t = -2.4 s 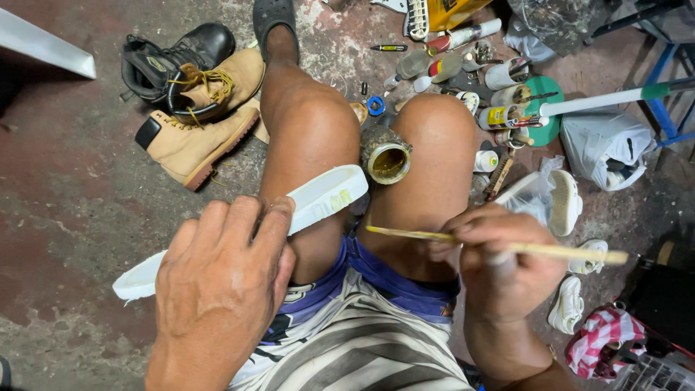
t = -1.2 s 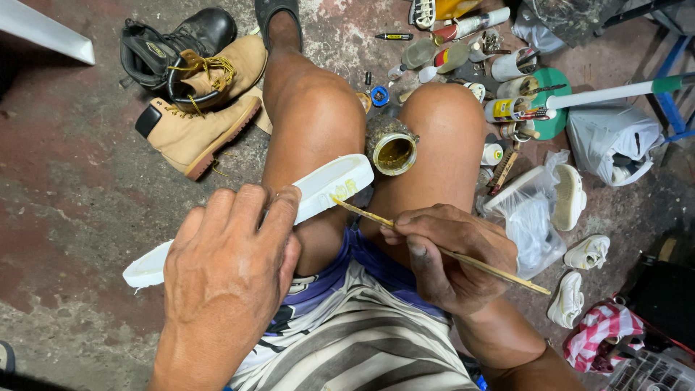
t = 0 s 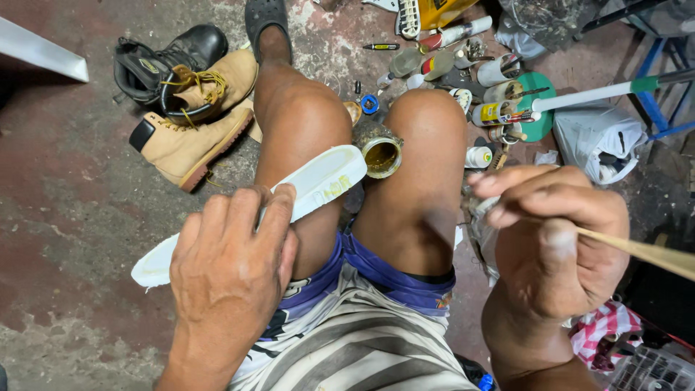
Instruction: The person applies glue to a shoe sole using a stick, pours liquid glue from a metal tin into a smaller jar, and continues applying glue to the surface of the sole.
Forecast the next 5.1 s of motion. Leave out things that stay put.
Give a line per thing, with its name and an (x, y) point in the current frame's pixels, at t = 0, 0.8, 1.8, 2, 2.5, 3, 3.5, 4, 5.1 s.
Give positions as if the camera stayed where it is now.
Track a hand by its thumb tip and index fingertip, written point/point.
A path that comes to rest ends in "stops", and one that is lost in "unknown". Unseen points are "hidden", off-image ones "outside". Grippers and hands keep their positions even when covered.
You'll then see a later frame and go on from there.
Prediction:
wooden glue stick: (586, 234) (364, 189) (406, 232) (466, 218) (403, 216) (421, 230) (386, 203) (364, 192) (367, 195)
right hand: (560, 235)/(527, 205) (402, 203)/(376, 178) (422, 236)/(408, 216) (459, 234)/(450, 216) (415, 221)/(413, 212) (394, 220)/(396, 202) (399, 214)/(393, 192) (382, 213)/(372, 185) (373, 204)/(377, 189)

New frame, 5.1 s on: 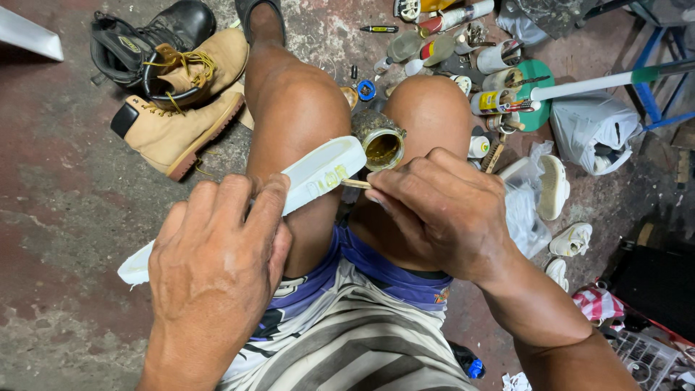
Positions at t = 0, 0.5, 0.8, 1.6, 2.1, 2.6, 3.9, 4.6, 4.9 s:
wooden glue stick: (366, 186) (529, 229) (483, 256) (428, 257) (415, 254) (413, 250) (447, 266) (531, 191) (443, 175)
right hand: (372, 195)/(376, 180) (611, 213)/(460, 232) (651, 285)/(477, 228) (403, 253)/(400, 239) (390, 252)/(386, 235) (386, 249)/(382, 233) (426, 264)/(429, 248) (493, 180)/(491, 170) (424, 171)/(427, 160)

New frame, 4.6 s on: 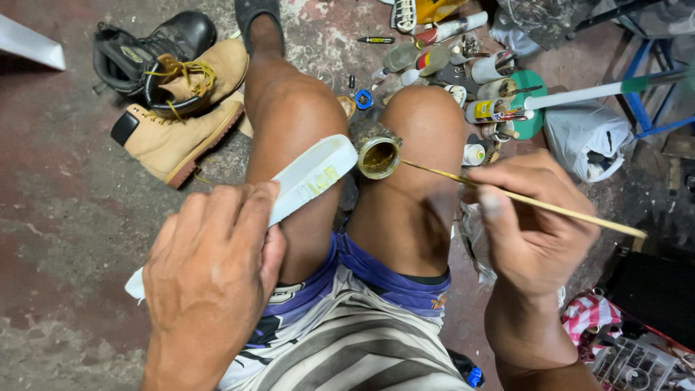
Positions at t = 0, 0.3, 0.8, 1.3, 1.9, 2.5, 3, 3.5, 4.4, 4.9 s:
wooden glue stick: (521, 198) (438, 182) (422, 174) (470, 246) (414, 225) (413, 220) (475, 228) (431, 171) (434, 254) (408, 241)
right hand: (485, 187)/(483, 177) (419, 177)/(422, 167) (403, 173)/(400, 165) (460, 243)/(454, 230) (405, 223)/(400, 212) (401, 218)/(399, 208) (474, 231)/(459, 214) (411, 167)/(414, 160) (427, 256)/(425, 240) (394, 235)/(392, 224)

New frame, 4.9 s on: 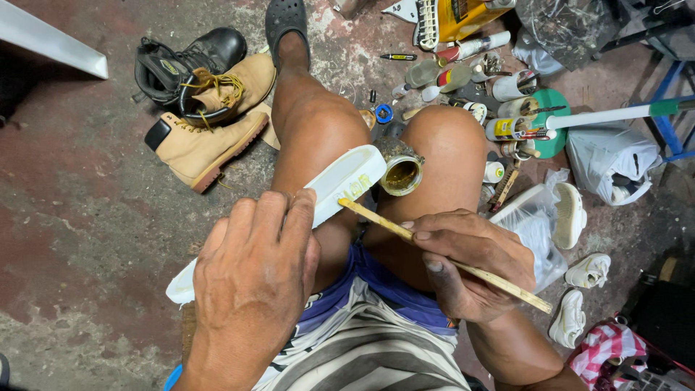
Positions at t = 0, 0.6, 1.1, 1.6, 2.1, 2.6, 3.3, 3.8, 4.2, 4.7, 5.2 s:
wooden glue stick: (444, 254) (436, 252) (440, 258) (454, 251) (446, 256) (439, 261) (440, 269) (433, 266) (436, 269) (455, 277) (509, 241)
left hand: (314, 245)/(309, 193) (315, 247)/(312, 190) (313, 243)/(309, 191) (314, 245)/(312, 192) (313, 244)/(311, 191) (312, 243)/(307, 191) (309, 244)/(308, 191) (313, 242)/(310, 192) (309, 243)/(308, 190) (308, 240)/(306, 187) (306, 233)/(301, 185)
right hand: (431, 247)/(428, 236) (426, 242)/(425, 233) (427, 245)/(429, 240) (442, 238)/(439, 234) (430, 240)/(430, 237) (424, 245)/(424, 239) (416, 250)/(414, 242) (416, 249)/(411, 239) (413, 249)/(409, 241) (435, 270)/(437, 259) (512, 247)/(495, 229)

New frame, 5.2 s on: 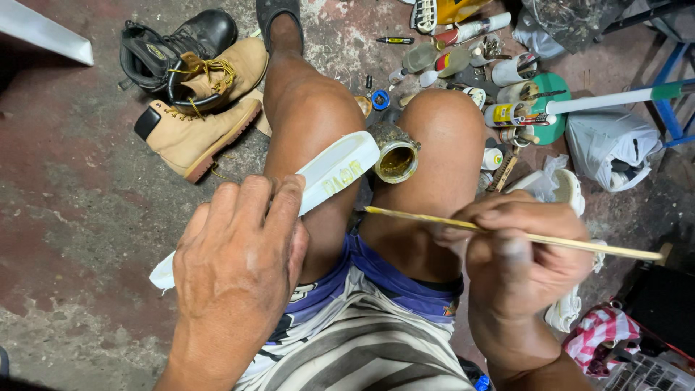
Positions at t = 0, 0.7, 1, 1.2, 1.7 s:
white shoe sole: (318, 176) (319, 174) (314, 182) (301, 178) (289, 186)
wooden glue stick: (513, 234) (471, 220) (585, 162) (575, 154) (461, 164)
left hand: (302, 227)/(295, 178) (301, 231)/(298, 178) (296, 225)/(291, 182) (281, 227)/(276, 180) (270, 234)/(267, 185)
right hand: (516, 240)/(498, 222) (468, 215)/(455, 205) (634, 186)/(595, 168) (578, 184)/(572, 148) (405, 225)/(467, 150)

